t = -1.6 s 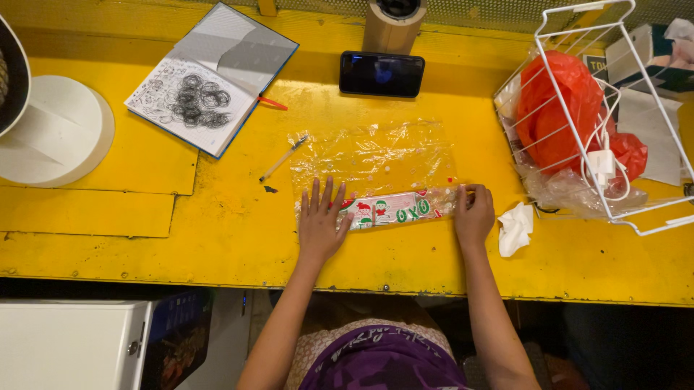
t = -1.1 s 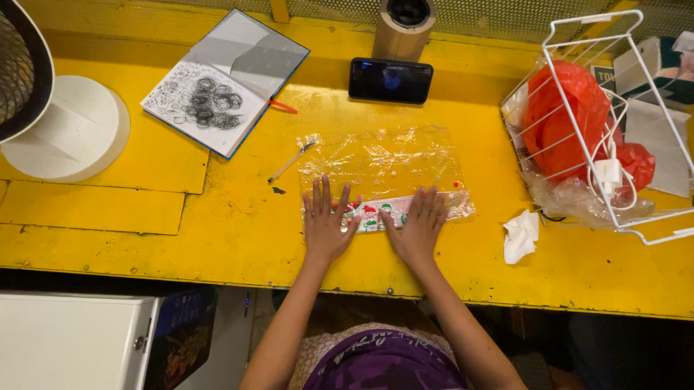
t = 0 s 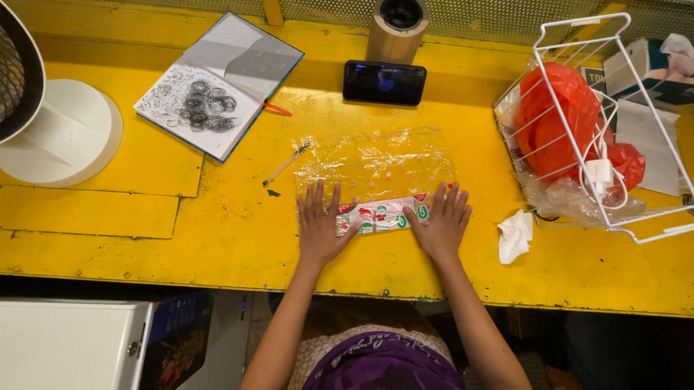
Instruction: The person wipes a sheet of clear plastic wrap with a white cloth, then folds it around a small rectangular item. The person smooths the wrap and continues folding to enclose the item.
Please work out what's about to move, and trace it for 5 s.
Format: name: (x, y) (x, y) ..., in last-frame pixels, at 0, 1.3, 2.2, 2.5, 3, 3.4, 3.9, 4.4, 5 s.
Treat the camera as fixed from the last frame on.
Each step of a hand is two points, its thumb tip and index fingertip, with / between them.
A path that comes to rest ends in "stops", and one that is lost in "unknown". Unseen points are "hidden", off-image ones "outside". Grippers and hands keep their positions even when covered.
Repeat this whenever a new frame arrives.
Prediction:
clear plastic wrap with red and green print: (376, 186) (379, 196) (379, 201) (379, 201) (378, 205) stops
left hand: (360, 224)/(336, 185) (336, 243)/(340, 220) (312, 208)/(294, 219) (308, 200)/(298, 208) (302, 205)/(295, 205) (373, 221)/(364, 191) (376, 226)/(361, 191) (376, 228)/(359, 191) (343, 237)/(333, 221)
right hand: (406, 211)/(445, 184) (426, 236)/(420, 223) (462, 198)/(462, 208) (458, 198)/(466, 211) (453, 199)/(464, 206) (456, 199)/(467, 203) (409, 207)/(450, 185) (410, 219)/(420, 203) (435, 231)/(439, 214)

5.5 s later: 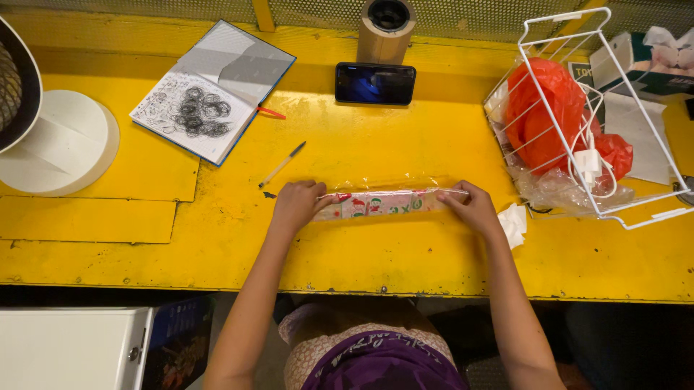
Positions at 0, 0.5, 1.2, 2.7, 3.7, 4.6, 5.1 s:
clear plastic wrap with red and green print: (382, 202) (383, 204) (379, 203) (375, 186) (375, 190) (374, 195) (382, 200)
left hand: (337, 200)/(320, 195) (324, 214)/(325, 200) (316, 221)/(313, 191) (337, 201)/(332, 175) (349, 211)/(336, 178) (336, 221)/(334, 227) (359, 251)/(355, 237)
right hand: (441, 198)/(454, 201) (435, 199)/(439, 183) (439, 198)/(437, 183) (404, 184)/(414, 162) (419, 180)/(436, 156) (416, 212)/(428, 191) (373, 241)/(364, 226)

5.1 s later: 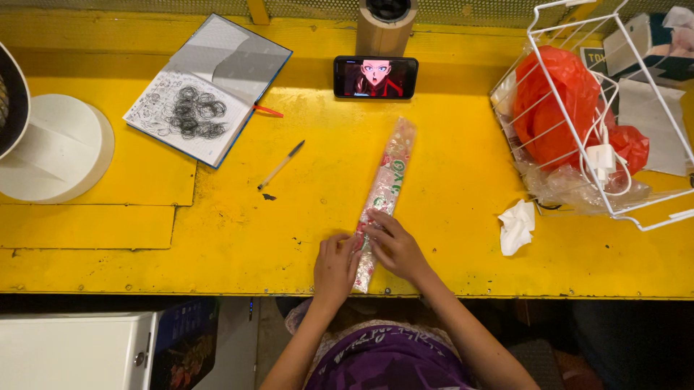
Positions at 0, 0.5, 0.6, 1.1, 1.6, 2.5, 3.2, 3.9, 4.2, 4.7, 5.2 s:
clear plastic wrap with red and green print: (383, 200) (376, 197) (384, 197) (389, 202) (390, 201) (403, 197) (403, 197) (403, 199) (402, 198) (402, 197) (398, 204)
left hand: (360, 253)/(356, 240) (373, 270)/(370, 261) (373, 272)/(372, 265) (374, 276)/(375, 268) (369, 290)/(373, 280) (360, 274)/(360, 270) (365, 264)/(354, 252) (364, 267)/(358, 257) (364, 267)/(357, 259) (361, 268)/(369, 251) (354, 278)/(371, 260)
right hand: (375, 243)/(364, 228) (376, 238)/(363, 229) (378, 240)/(365, 229) (379, 251)/(368, 242) (393, 298)/(376, 256) (380, 267)/(380, 261) (377, 257)/(384, 258) (384, 261)/(393, 260) (383, 259)/(396, 262) (382, 259)/(384, 253) (383, 277)/(381, 268)

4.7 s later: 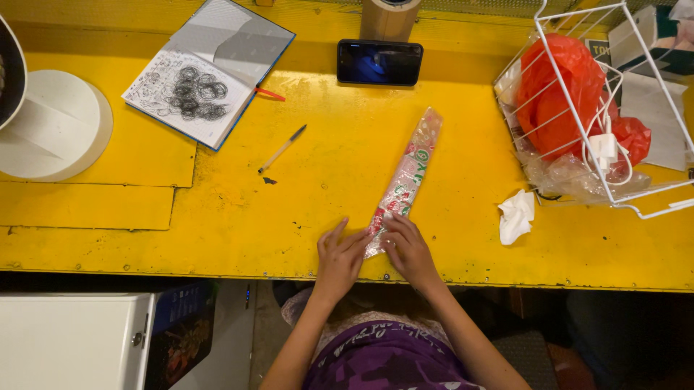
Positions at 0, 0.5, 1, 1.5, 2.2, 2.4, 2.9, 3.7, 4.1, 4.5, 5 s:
clear plastic wrap with red and green print: (406, 182) (402, 189) (392, 186) (394, 183) (395, 179) (395, 180) (394, 180) (376, 176) (372, 177) (372, 177) (370, 171)
left hand: (362, 252)/(371, 235) (355, 262)/(373, 245) (368, 264)/(374, 247) (377, 255)/(377, 240) (381, 234)/(375, 216) (377, 224)/(375, 221) (375, 224)/(376, 211) (374, 228)/(379, 212) (376, 223)/(379, 213) stops
right hand: (384, 244)/(386, 237) (385, 261)/(383, 252) (393, 258)/(389, 251) (393, 258)/(393, 251) (391, 244)/(392, 235) (391, 245)/(390, 235) (391, 239)/(388, 233) (407, 237)/(394, 228) (404, 236)/(395, 228) (393, 249)/(395, 230) (403, 227)/(406, 222)

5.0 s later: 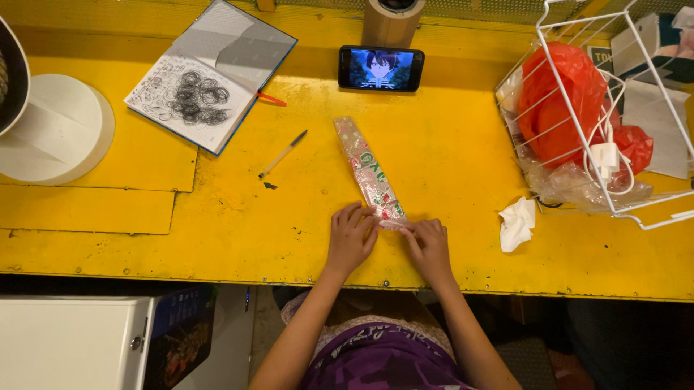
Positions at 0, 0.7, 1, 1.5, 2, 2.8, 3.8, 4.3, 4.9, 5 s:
clear plastic wrap with red and green print: (369, 175) (370, 176) (370, 174) (367, 172) (374, 172) (380, 169) (385, 175) (393, 184) (391, 178) (392, 178)
left hand: (376, 228)/(376, 219) (381, 223)/(374, 221) (380, 221)/(374, 217) (378, 219)/(375, 214) (375, 222)/(372, 215) (372, 199)/(376, 187) (383, 223)/(382, 203) (394, 238)/(388, 206) (378, 198)/(384, 183) (377, 198)/(384, 183)
right hand: (402, 232)/(405, 227) (405, 227)/(402, 216) (396, 234)/(401, 214) (398, 227)/(398, 212) (395, 222)/(402, 209) (394, 205)/(401, 206) (395, 221)/(394, 204) (400, 224)/(397, 211) (393, 205)/(397, 203) (393, 205)/(395, 202)

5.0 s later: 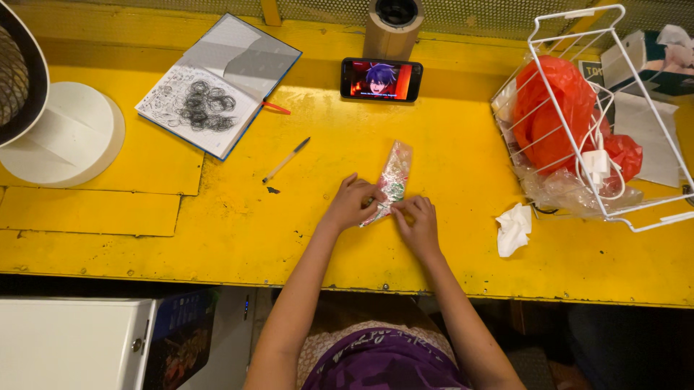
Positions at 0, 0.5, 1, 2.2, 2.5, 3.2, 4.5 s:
clear plastic wrap with red and green print: (391, 184) (391, 186) (382, 194) (382, 185) (383, 182) (385, 187) (386, 180)
left hand: (377, 203)/(384, 188) (364, 208)/(373, 207) (376, 233)/(382, 215) (376, 196)/(378, 177) (375, 192)/(381, 168) (379, 189)/(383, 171) (383, 186)/(383, 164)

